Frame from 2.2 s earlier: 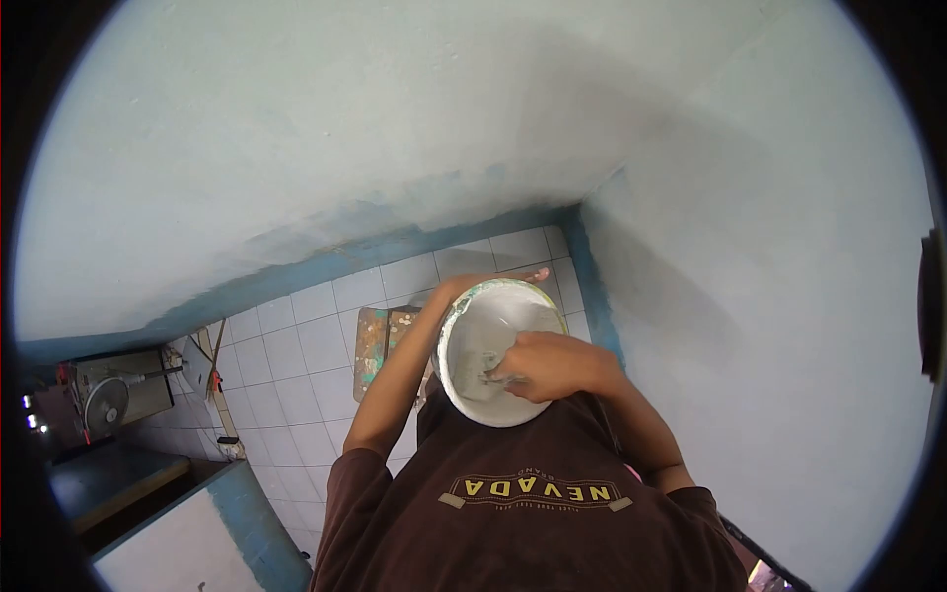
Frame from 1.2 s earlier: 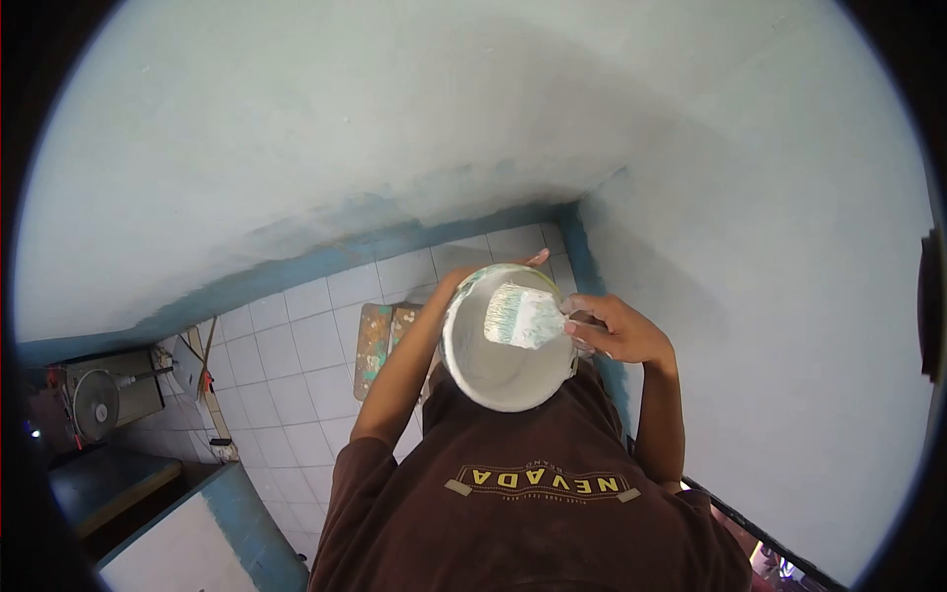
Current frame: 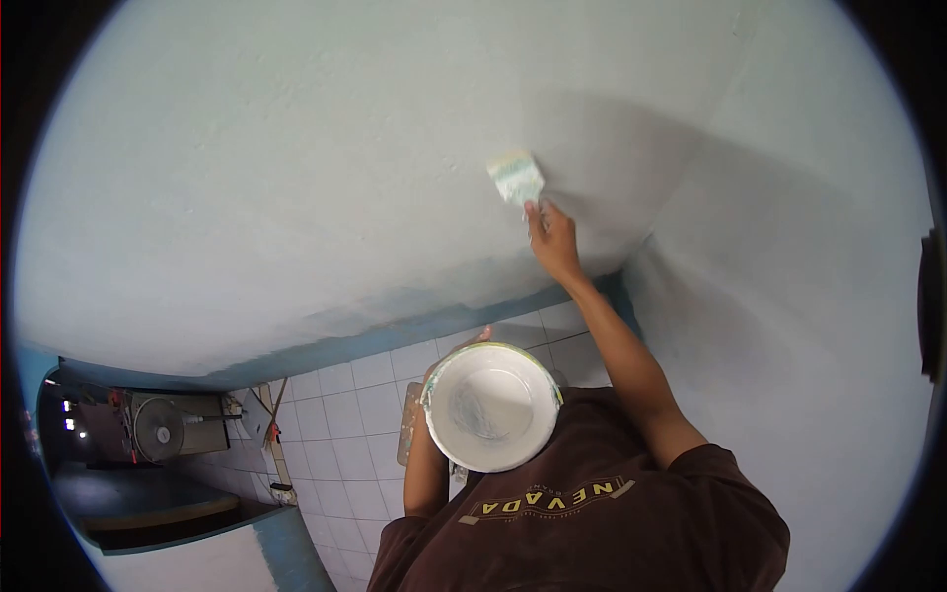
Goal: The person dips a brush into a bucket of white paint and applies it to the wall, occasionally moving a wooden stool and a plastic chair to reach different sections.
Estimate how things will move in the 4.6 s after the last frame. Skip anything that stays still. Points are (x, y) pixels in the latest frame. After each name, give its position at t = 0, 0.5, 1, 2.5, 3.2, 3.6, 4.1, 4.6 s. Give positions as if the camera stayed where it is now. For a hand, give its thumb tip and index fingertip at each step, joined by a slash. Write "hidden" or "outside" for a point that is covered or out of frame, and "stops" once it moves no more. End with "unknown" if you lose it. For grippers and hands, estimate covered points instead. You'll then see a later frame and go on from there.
wide paintbrush: (519, 182) (534, 238) (528, 234) (535, 205) (545, 235) (545, 252) (535, 231) (545, 272)
left hand: (471, 329)/(486, 358) (480, 340)/(491, 368) (480, 339)/(487, 368) (483, 334)/(495, 355) (478, 336)/(491, 359) (473, 320)/(487, 343) (487, 326)/(501, 349) (489, 319)/(499, 344)
right hand: (527, 206)/(531, 220) (533, 244)/(533, 265) (530, 247)/(531, 257) (541, 226)/(541, 255) (548, 244)/(549, 270) (546, 260)/(549, 275) (532, 244)/(535, 266) (545, 278)/(547, 295)

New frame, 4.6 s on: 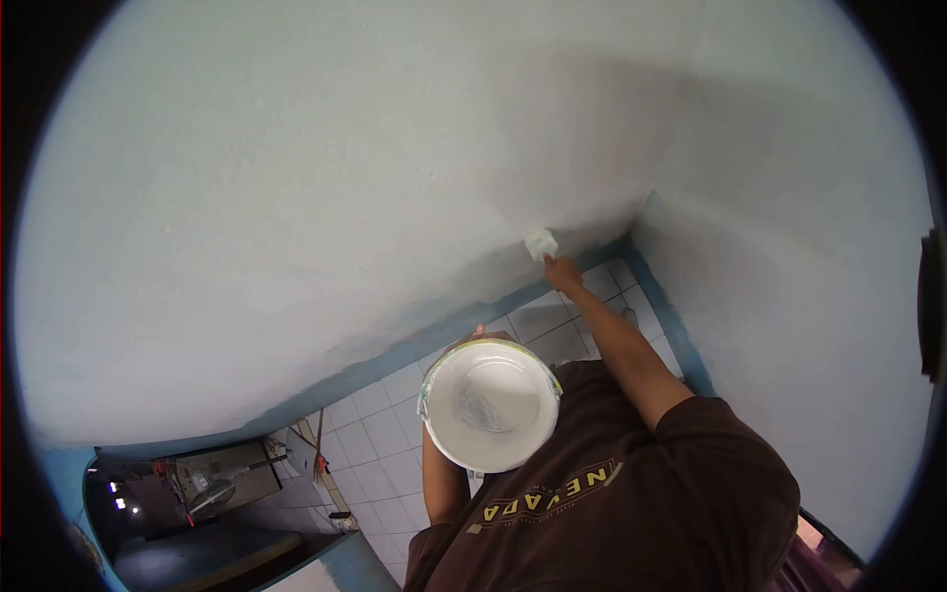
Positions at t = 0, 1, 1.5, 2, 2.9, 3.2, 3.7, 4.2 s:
wide paintbrush: (543, 247) (554, 253) (507, 218) (550, 249) (525, 210) (425, 60) (504, 185) (404, 31)
right hand: (544, 253)/(550, 270) (549, 253)/(553, 274) (514, 240)/(523, 259) (546, 253)/(553, 274) (530, 209)/(536, 236) (443, 70)/(464, 119) (514, 191)/(519, 221) (421, 50)/(442, 95)

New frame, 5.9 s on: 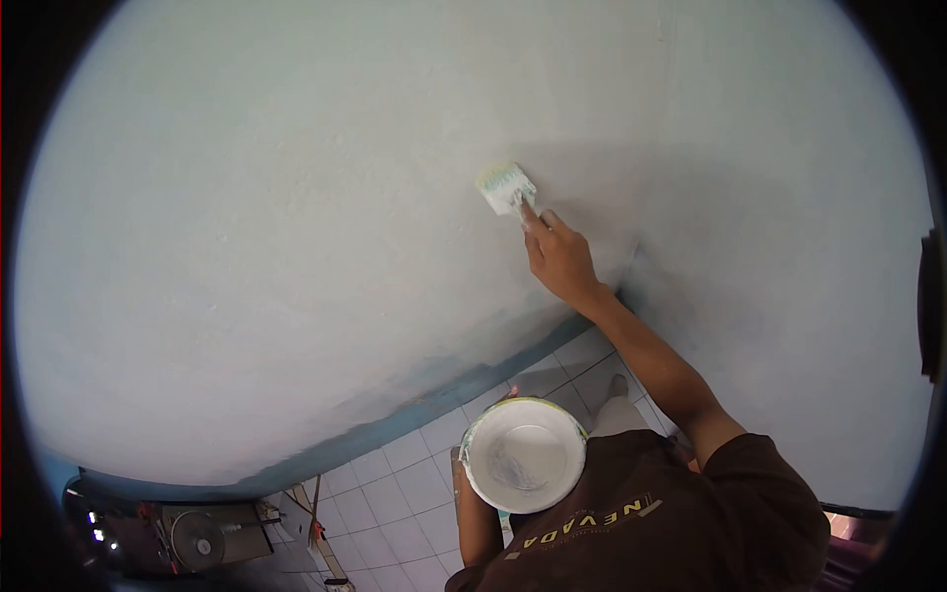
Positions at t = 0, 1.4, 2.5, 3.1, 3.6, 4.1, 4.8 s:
wide paintbrush: (511, 192) (526, 238) (492, 164) (518, 233) (516, 249) (486, 157) (508, 208)
right hand: (530, 240)/(523, 210) (539, 257)/(528, 238) (513, 212)/(503, 182) (530, 258)/(522, 236) (525, 283)/(521, 254) (508, 214)/(498, 185) (525, 235)/(518, 216)

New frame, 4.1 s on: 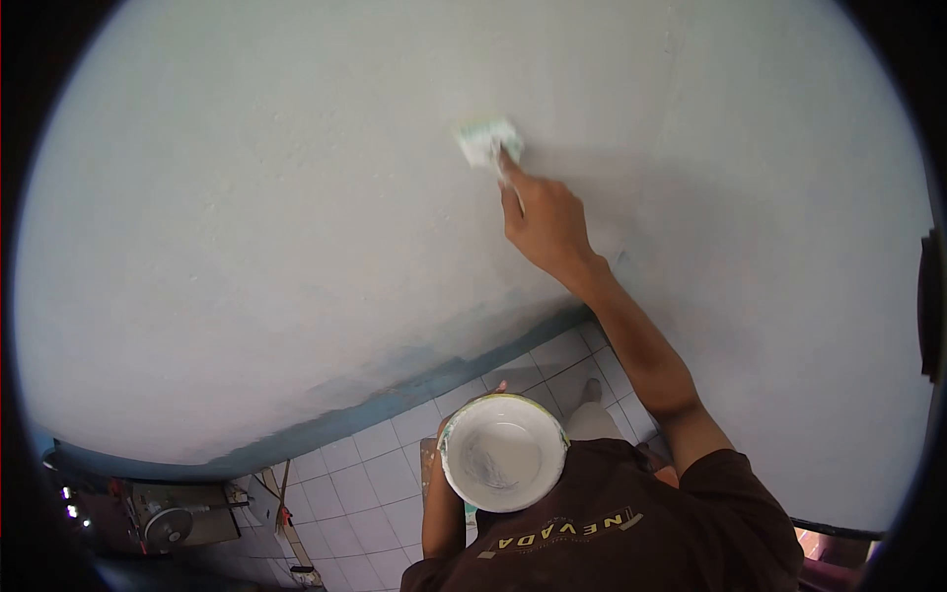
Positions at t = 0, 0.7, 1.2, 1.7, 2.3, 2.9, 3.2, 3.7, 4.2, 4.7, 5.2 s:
wide paintbrush: (493, 145) (506, 199) (495, 192) (462, 40) (511, 194) (492, 174) (488, 177) (487, 154) outside (509, 251) (461, 69)
right hand: (509, 204)/(501, 174) (521, 228)/(515, 208) (511, 237)/(502, 205) (497, 94)/(488, 69) (530, 223)/(518, 200) (503, 224)/(498, 185) (518, 205)/(514, 190) (502, 206)/(494, 166) (482, 44)/(471, 9) (522, 265)/(513, 243) (481, 126)/(472, 84)

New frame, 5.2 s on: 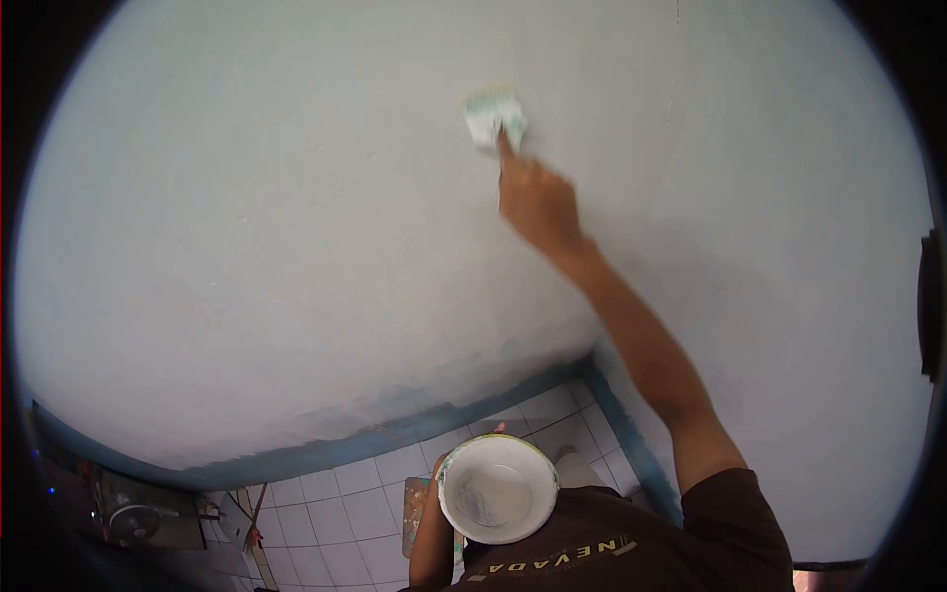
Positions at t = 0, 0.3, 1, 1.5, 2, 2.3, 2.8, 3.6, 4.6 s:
white paint bucket: (497, 488) (497, 487) (498, 489) (484, 505) (485, 524) (493, 522) (484, 526) (483, 517) (482, 488)
wide paintbrush: (497, 123) (519, 289) (506, 310) (526, 474) (453, 532) (459, 526) (460, 518) (489, 509) (488, 352)
left hand: (492, 440)/(505, 448) (491, 433)/(499, 453) (498, 432)/(510, 459) (503, 447)/(507, 463) (487, 474)/(489, 493) (499, 463)/(499, 484) (502, 462)/(501, 485) (498, 479)/(497, 502) (474, 444)/(487, 450)
right hand: (508, 177)/(505, 138) (527, 306)/(522, 286) (518, 325)/(510, 297) (561, 476)/(544, 455) (489, 549)/(469, 534) (489, 544)/(470, 531) (488, 542)/(467, 528) (517, 520)/(509, 515) (503, 367)/(495, 367)

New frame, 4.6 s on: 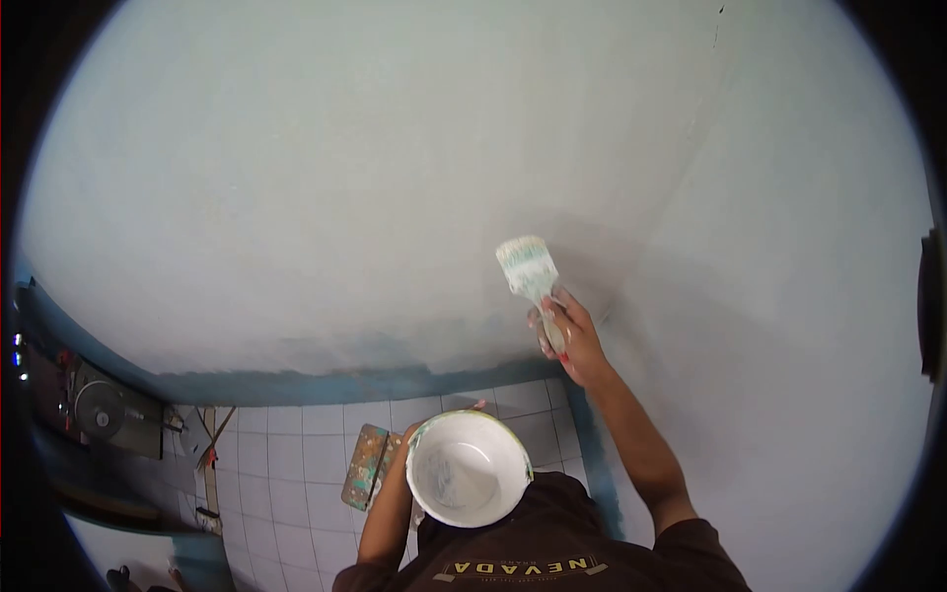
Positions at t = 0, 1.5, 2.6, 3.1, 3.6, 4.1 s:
wide paintbrush: (530, 274) (571, 127) (575, 232) (581, 134) (614, 44) (553, 255)
left hand: (473, 405)/(488, 419) (497, 412)/(496, 439) (486, 399)/(492, 434) (490, 401)/(500, 432) stops
right hand: (548, 299)/(533, 299) (577, 141)/(568, 166) (583, 225)/(576, 235) (584, 149)/(579, 181) (622, 57)/(614, 76) (560, 244)/(556, 264)

